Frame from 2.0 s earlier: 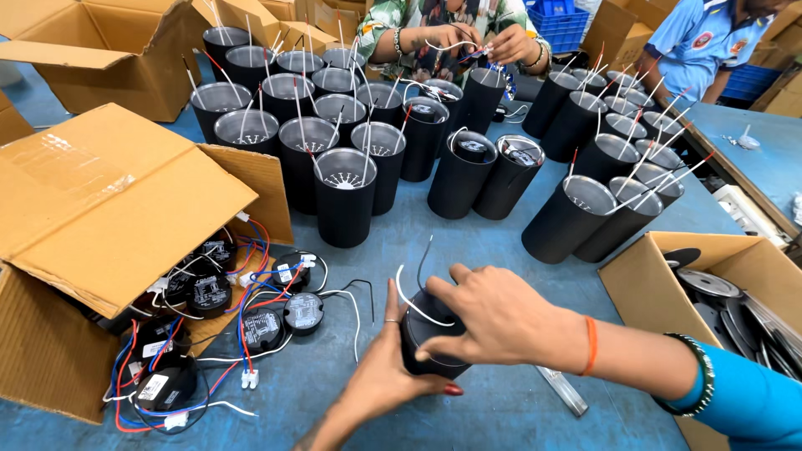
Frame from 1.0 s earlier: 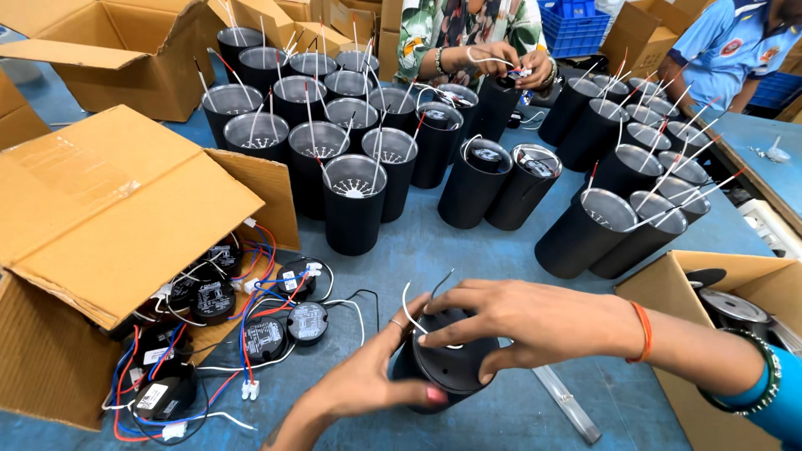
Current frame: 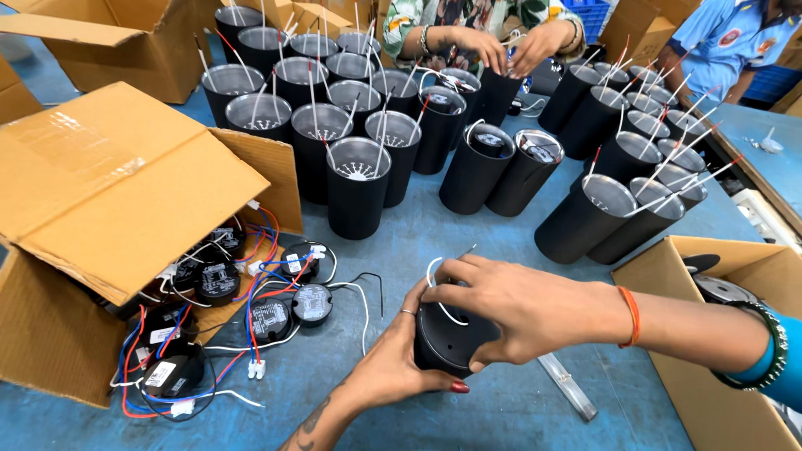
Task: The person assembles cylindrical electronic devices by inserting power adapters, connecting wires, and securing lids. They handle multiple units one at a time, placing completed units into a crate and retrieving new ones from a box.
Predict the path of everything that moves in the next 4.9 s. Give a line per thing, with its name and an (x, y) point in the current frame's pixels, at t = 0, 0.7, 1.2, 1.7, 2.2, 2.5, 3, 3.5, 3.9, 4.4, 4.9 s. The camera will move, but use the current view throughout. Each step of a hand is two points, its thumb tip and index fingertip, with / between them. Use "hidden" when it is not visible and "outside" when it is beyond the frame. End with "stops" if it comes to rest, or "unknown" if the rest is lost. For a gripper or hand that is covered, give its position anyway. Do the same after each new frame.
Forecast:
round black lid: (459, 327) (462, 328) (463, 328) (465, 330) (480, 328) (479, 329) (466, 332) (462, 326) (463, 323) (465, 328) (452, 324)
flat metal bar tool: (561, 378) (561, 378) (561, 378) (561, 378) (561, 378) (561, 378) (561, 378) (561, 378) (561, 378) (561, 378) (540, 349)
left hand: (464, 393)/(427, 270) (468, 394)/(437, 279) (468, 393)/(440, 292) (469, 396)/(445, 297) (469, 395)/(439, 287) (468, 396)/(441, 287) (468, 395)/(441, 289) (467, 389)/(435, 283) (468, 390)/(440, 285) (467, 390)/(434, 284) (430, 321)/(441, 284)
right hand: (485, 370)/(427, 298) (487, 368)/(434, 294) (490, 372)/(428, 305) (498, 370)/(432, 318) (511, 375)/(430, 317) (512, 371)/(431, 322) (494, 372)/(425, 313) (474, 370)/(441, 292) (457, 357)/(465, 289) (486, 375)/(438, 297) (542, 369)/(545, 343)

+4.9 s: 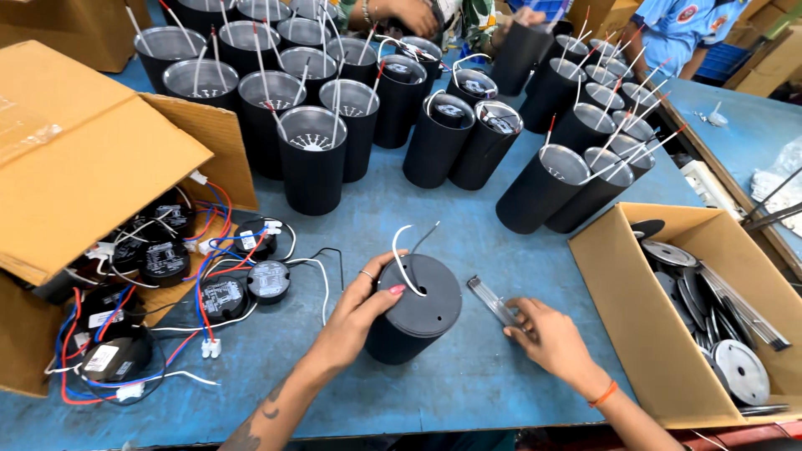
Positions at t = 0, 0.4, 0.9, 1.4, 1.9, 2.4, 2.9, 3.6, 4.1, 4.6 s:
black cylindrical housing: (409, 316) (420, 316) (435, 314) (431, 320) (436, 314) (448, 309) (435, 316) (438, 318) (444, 311) (446, 315)
round black lid: (419, 294) (427, 304) (451, 298) (446, 300) (449, 296) (457, 295) (459, 299) (450, 305) (451, 301) (454, 301)
flat metal bar tool: (504, 314) (519, 276) (475, 270) (454, 289) (498, 264) (475, 279) (469, 288) (460, 307) (459, 278) (454, 287)
left hand: (396, 292)/(407, 256) (435, 366)/(399, 255) (456, 327)/(357, 232) (426, 294)/(427, 261) (447, 334)/(438, 246) (445, 337)/(434, 285) (440, 336)/(414, 262) (464, 359)/(419, 260) (464, 349)/(418, 263) (469, 353)/(423, 257)
right hand: (506, 334)/(509, 309) (519, 286)/(502, 263) (477, 287)/(455, 253) (467, 320)/(446, 275) (499, 287)/(498, 254) (470, 296)/(453, 243) (485, 291)/(433, 267) (483, 331)/(444, 292) (437, 284)/(415, 230) (464, 315)/(423, 284)

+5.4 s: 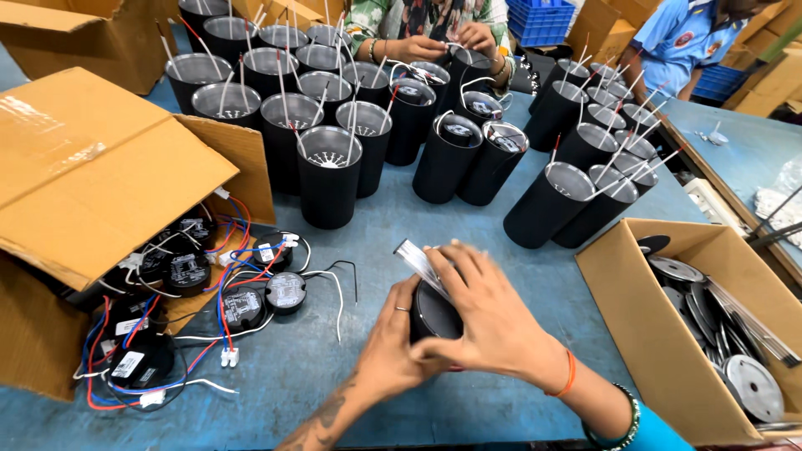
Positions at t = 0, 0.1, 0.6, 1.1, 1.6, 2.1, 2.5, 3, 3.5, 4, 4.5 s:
black cylindrical housing: (435, 326) (430, 327) (435, 262) (414, 283) (432, 287) (416, 290) (435, 289) (431, 277) (414, 303) (423, 313) (416, 313)
round black lid: (442, 316) (440, 312) (499, 251) hidden hidden hidden hidden (493, 265) (423, 298) (431, 301) (425, 295)
flat metal bar tool: (441, 282) (439, 281) (503, 248) (464, 286) (466, 249) (495, 275) (509, 271) (497, 233) (419, 285) (446, 252) hidden
left hand: (457, 362)/(418, 271) (431, 371)/(411, 277) (391, 285)/(363, 236) (390, 282)/(364, 234) (434, 305)/(400, 247) (366, 263)/(357, 251) (414, 285)/(383, 232) (418, 299)/(378, 246) (435, 356)/(425, 282) (443, 349)/(405, 262) (424, 305)/(428, 280)
right hand: (418, 340)/(429, 247) (421, 357)/(428, 246) (490, 250)/(486, 203) (478, 247)/(437, 240) (478, 246)/(430, 239) (496, 287)/(457, 239) (525, 280)/(466, 232) (506, 233)/(465, 216) (403, 308)/(392, 246) (450, 272)/(420, 236) (461, 267)/(453, 241)

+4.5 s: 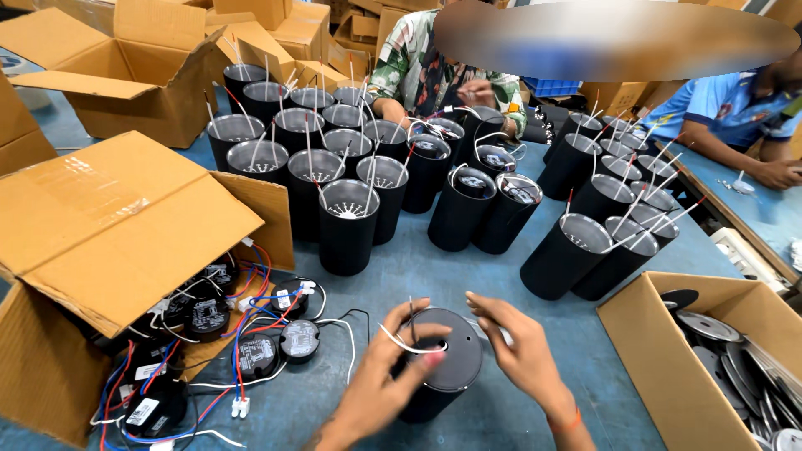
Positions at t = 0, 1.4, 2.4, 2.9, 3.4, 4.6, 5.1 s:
black cylindrical housing: (434, 368) (440, 359) outside outside outside hidden hidden
black cylindrical housing: (461, 209) (461, 209) (461, 209) (461, 209) (461, 209) (449, 208) (415, 306)
left hand: (442, 360)/(446, 335) (394, 385)/(457, 396) (497, 416)/(498, 376) unknown
right hand: (478, 322)/(470, 295) (409, 399)/(467, 345) unknown

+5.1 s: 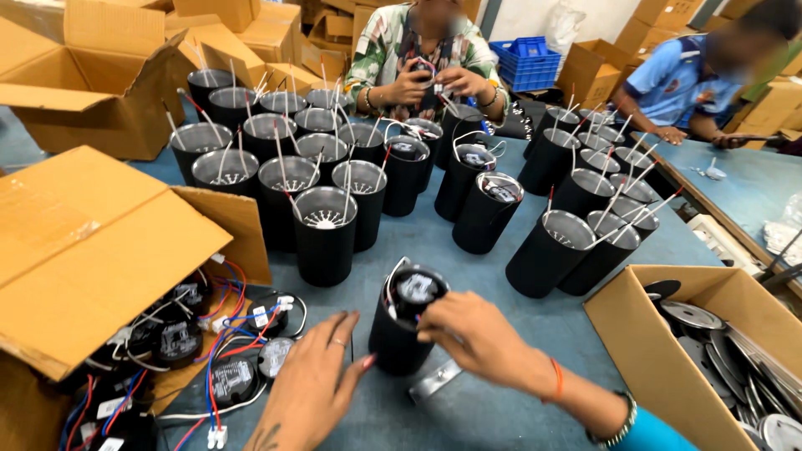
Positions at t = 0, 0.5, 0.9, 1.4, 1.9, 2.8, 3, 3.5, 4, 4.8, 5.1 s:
black cylindrical housing: (406, 321) (391, 395) (389, 398) (402, 401) (417, 394) (403, 382) (412, 385) (412, 385) (399, 397) (390, 412) (388, 421)
round black lid: hidden hidden hidden hidden hidden hidden hidden (664, 288) (516, 386) (488, 395) (457, 321)
left hand: (368, 364)/(351, 314) (389, 344)/(386, 333) (325, 318)/(342, 320) (382, 364)/(390, 356) (410, 355)/(420, 326) (382, 348)/(400, 319) (383, 343)/(389, 318) (393, 317)/(409, 319) (379, 321)/(386, 314) (396, 337)/(405, 328) (399, 339)/(406, 323)
right hand: (426, 342)/(430, 331) (438, 399)/(427, 386) (400, 348)/(391, 332) (418, 324)/(407, 315) (451, 334)/(449, 320) (639, 309)/(629, 293) (686, 296)/(678, 290) (688, 286)/(690, 285) (529, 407)/(523, 390) (504, 445)/(462, 367) (505, 332)/(435, 266)

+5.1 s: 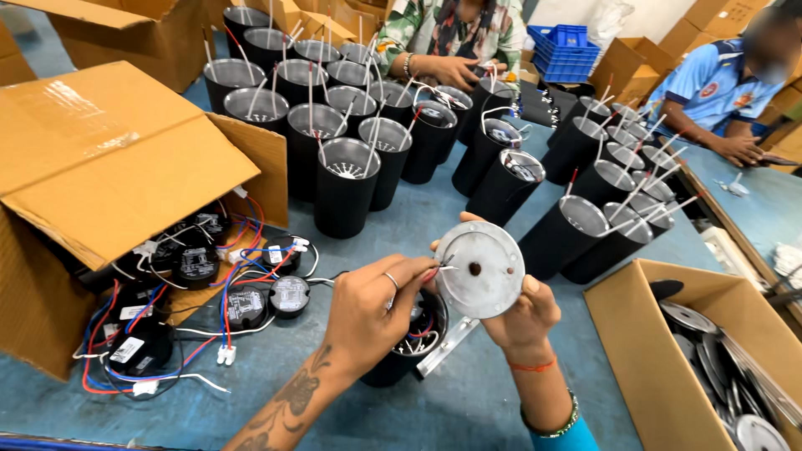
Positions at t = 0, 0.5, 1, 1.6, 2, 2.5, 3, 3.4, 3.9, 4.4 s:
round black lid: (479, 269) (439, 249) (441, 259) (428, 261) (410, 285) (400, 296) (401, 293) (403, 299) (396, 319) (396, 320)
left hand: (425, 273)/(433, 260) (407, 269)/(409, 254) (400, 302)/(420, 267) (406, 275)/(406, 246) (382, 298)/(385, 290) (373, 317)/(376, 302) (400, 297)/(398, 261) (397, 292)/(397, 280) (395, 292)/(396, 282) (406, 293)/(386, 231)
right hand: (527, 281)/(464, 218) (484, 260)/(425, 198) (483, 265)/(417, 216) (431, 300)/(426, 208) (420, 329)/(404, 226) (407, 344)/(406, 216) (393, 335)/(404, 221) (394, 341)/(414, 214) (388, 353)/(383, 259) (412, 357)/(372, 293)

